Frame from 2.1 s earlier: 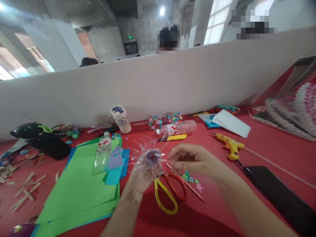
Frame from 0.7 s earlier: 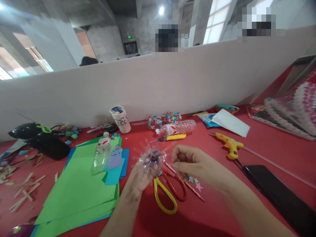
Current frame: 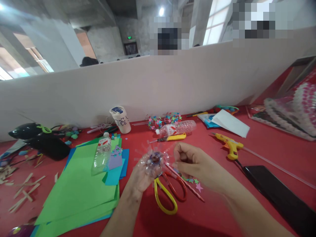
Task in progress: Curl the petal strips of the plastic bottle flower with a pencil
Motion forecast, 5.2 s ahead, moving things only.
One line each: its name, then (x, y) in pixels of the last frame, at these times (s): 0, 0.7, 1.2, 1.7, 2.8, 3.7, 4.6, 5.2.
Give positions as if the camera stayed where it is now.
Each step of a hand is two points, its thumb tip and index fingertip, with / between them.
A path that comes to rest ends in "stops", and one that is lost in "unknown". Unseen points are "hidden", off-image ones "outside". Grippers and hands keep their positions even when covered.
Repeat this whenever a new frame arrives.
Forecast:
left hand: (154, 155)/(154, 155) (152, 152)/(155, 156) (151, 151)/(153, 154) (148, 151)/(150, 150) (153, 154)/(155, 152) (151, 151)/(156, 156) (154, 152)/(155, 157) (154, 153)/(154, 157)
right hand: (175, 166)/(178, 161) (173, 166)/(173, 162) (172, 162)/(172, 162) (178, 154)/(175, 155) (172, 161)/(171, 165) (172, 165)/(167, 161) (167, 165)/(164, 168) (168, 163)/(165, 166)

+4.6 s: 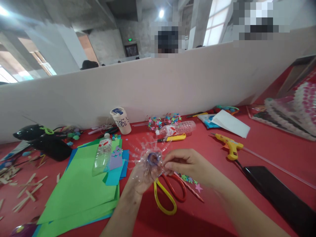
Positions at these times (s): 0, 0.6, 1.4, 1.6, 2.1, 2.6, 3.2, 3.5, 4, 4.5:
right hand: (165, 165)/(163, 168) (166, 163)/(163, 166) (165, 164)/(166, 169) (162, 165)/(168, 170) (160, 161)/(168, 169) (173, 164)/(166, 157) (168, 164)/(166, 161) (168, 161)/(166, 158) (167, 157)/(170, 163) (176, 153)/(174, 155)

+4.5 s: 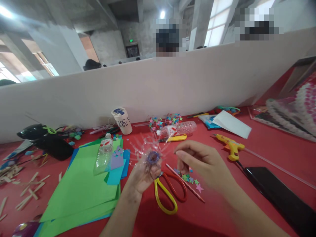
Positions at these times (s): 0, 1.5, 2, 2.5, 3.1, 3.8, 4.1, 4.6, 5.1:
left hand: (153, 152)/(159, 157) (151, 155)/(154, 152) (147, 152)/(153, 152) (148, 154)/(152, 150) (149, 155)/(152, 148) (149, 153)/(152, 147) (149, 154)/(152, 147) (150, 153)/(154, 150) (149, 152)/(152, 154)
right hand: (177, 153)/(175, 155) (173, 165)/(172, 166) (169, 161)/(170, 165) (169, 163)/(171, 167) (169, 164)/(169, 166) (169, 163)/(169, 166) (169, 162)/(172, 161) (169, 163)/(173, 163) (173, 166)/(170, 160)

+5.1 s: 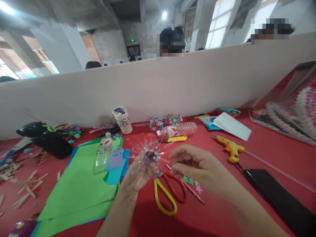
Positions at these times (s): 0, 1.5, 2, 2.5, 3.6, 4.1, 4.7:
clear plastic bottle flower: (151, 156) (152, 158) (153, 158) (154, 159) (153, 158) (149, 150) (154, 147)
right hand: (174, 167)/(171, 160) (174, 164)/(175, 166) (173, 163)/(176, 163) (172, 165)/(177, 165) (176, 162)/(172, 158) (185, 146)/(183, 146) (169, 151)/(168, 149)

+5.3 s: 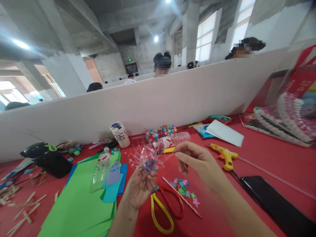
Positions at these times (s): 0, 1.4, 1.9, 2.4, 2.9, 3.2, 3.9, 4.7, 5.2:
clear plastic bottle flower: (149, 161) (144, 164) (145, 165) (148, 168) (149, 170) (146, 167) (145, 167) (149, 169) (148, 169)
right hand: (176, 153)/(175, 154) (163, 166)/(160, 165) (163, 167)/(161, 167) (162, 166)/(165, 171) (162, 170)/(165, 175) (165, 175)/(160, 168) (163, 170)/(161, 166) (162, 172)/(166, 170) (162, 175)/(165, 171)

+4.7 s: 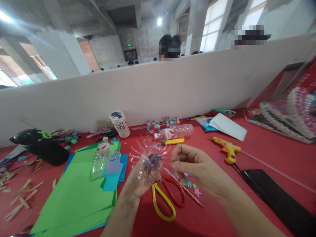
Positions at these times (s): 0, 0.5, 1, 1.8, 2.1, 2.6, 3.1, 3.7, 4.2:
clear plastic bottle flower: (154, 159) (153, 160) (152, 159) (152, 158) (153, 155) (153, 152) (152, 152) (149, 151) (151, 156)
left hand: (152, 156)/(155, 160) (152, 156)/(155, 161) (152, 155)/(154, 161) (150, 154)/(155, 159) (150, 154)/(156, 157) (150, 154)/(155, 155) (149, 154)/(156, 155) (147, 154)/(153, 154) (152, 154)/(156, 161)
right hand: (171, 164)/(175, 162) (172, 167)/(174, 163) (173, 158)/(172, 159) (169, 159)/(173, 158) (177, 144)/(176, 147) (176, 144)/(174, 145) (174, 145)/(168, 136) (169, 149)/(167, 133) (171, 155)/(167, 151)

